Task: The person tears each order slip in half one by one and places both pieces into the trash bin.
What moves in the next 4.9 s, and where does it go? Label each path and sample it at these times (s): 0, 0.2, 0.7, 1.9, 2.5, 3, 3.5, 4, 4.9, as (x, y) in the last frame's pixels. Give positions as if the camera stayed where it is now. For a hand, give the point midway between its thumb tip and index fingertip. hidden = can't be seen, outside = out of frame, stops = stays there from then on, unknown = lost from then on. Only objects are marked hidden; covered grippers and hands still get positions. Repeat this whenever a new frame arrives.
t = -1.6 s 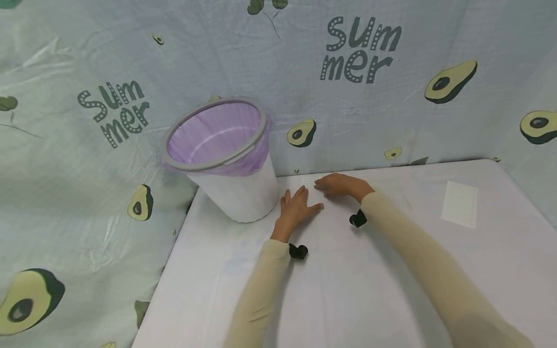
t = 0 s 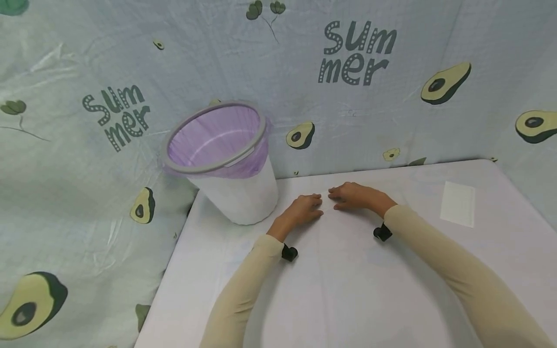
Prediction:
white paper order slip: (326, 203) (327, 204) (327, 205) (326, 199) (329, 199) (329, 197) (329, 195) (330, 193) (348, 183)
left hand: (319, 207) (320, 208) (322, 209) (319, 197) (323, 190) (322, 186) (321, 184) (318, 182) (305, 178)
right hand: (328, 203) (328, 205) (326, 207) (327, 197) (326, 192) (327, 187) (327, 186) (327, 182) (339, 171)

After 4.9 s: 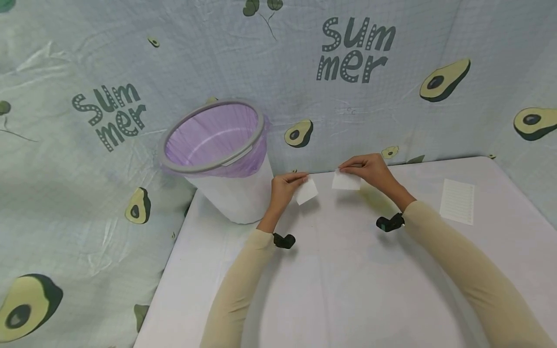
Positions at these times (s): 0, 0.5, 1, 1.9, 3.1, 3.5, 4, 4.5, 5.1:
white paper order slip: (346, 181) (342, 180) (340, 176) (340, 173) (328, 161) (322, 157) (316, 152) (316, 150) (314, 144)
torn half of white slip: (305, 191) (303, 188) (301, 183) (298, 176) (292, 162) (287, 160) (279, 156) (260, 146) (243, 145)
left hand: (304, 175) (303, 173) (301, 168) (300, 162) (298, 151) (295, 147) (287, 143) (268, 133) (252, 131)
right hand: (338, 169) (332, 169) (330, 165) (329, 161) (318, 147) (312, 143) (305, 140) (304, 137) (296, 134)

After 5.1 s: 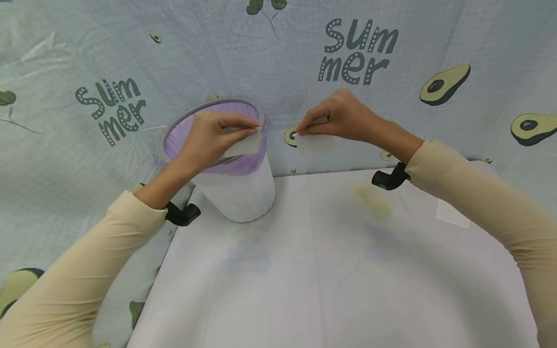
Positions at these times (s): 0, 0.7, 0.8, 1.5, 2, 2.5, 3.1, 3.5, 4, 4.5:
white paper order slip: (315, 144) (304, 136) (302, 134) (285, 123) (272, 114) (259, 111) (248, 110) (246, 115) (242, 114) (237, 108)
torn half of white slip: (244, 143) (224, 134) (221, 134) (205, 128) (201, 125) (186, 118) (170, 112) (189, 113) (190, 113) (187, 117)
left hand: (253, 130) (232, 121) (230, 121) (214, 114) (210, 110) (195, 103) (180, 97) (198, 100) stops
right hand: (297, 133) (284, 134) (283, 133) (266, 117) (253, 109) (238, 104) (227, 103) (224, 105) (220, 102) (218, 101)

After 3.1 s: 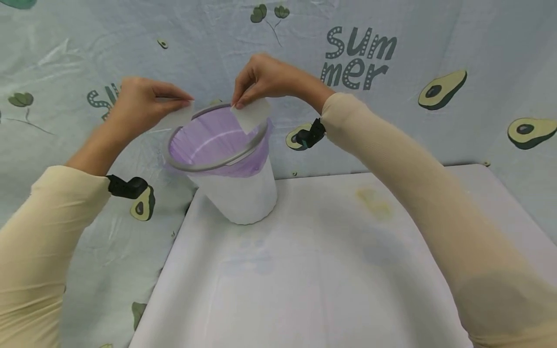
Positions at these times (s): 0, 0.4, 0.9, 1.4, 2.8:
torn half of white slip: (177, 116) (195, 117) (196, 117) (193, 120) hidden
left hand: (186, 102) (204, 104) (205, 102) (202, 105) (231, 113)
right hand: (231, 107) (228, 109) (224, 106) (222, 106) (255, 120)

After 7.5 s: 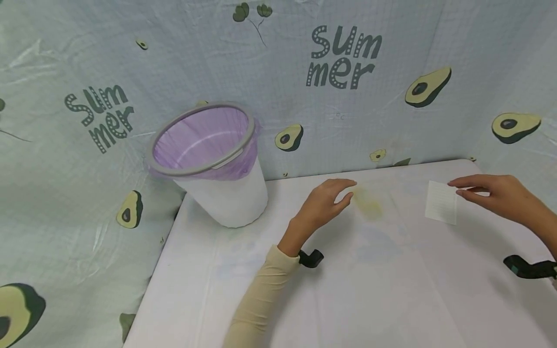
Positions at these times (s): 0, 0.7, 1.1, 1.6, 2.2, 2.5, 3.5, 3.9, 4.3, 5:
white paper order slip: (441, 202) (441, 202) (440, 201) (436, 198) (430, 201) (431, 201) (427, 196) (424, 199) (419, 203) (413, 196)
left hand: (351, 190) (401, 214) (423, 218) (421, 213) (421, 210) (419, 214) (413, 209) (413, 203) (411, 197) (402, 185)
right hand: (452, 190) (451, 202) (449, 202) (445, 205) (437, 207) (436, 211) (436, 206) (429, 205) (423, 199) (415, 186)

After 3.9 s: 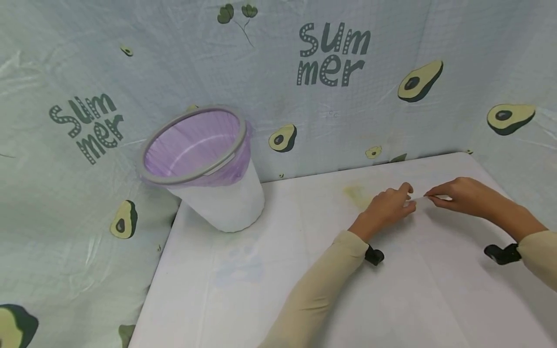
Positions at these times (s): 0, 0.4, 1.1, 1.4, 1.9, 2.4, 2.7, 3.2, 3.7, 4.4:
white paper order slip: (419, 197) (413, 203) (407, 195) (406, 187) (408, 186) (408, 188) (405, 189) (398, 184) (385, 182) (369, 177)
left hand: (410, 200) (407, 194) (398, 183) (396, 175) (400, 175) (399, 175) (395, 173) (382, 171) (371, 168) (352, 162)
right hand: (427, 201) (420, 196) (411, 183) (410, 178) (410, 181) (408, 179) (405, 175) (399, 175) (393, 173) (382, 164)

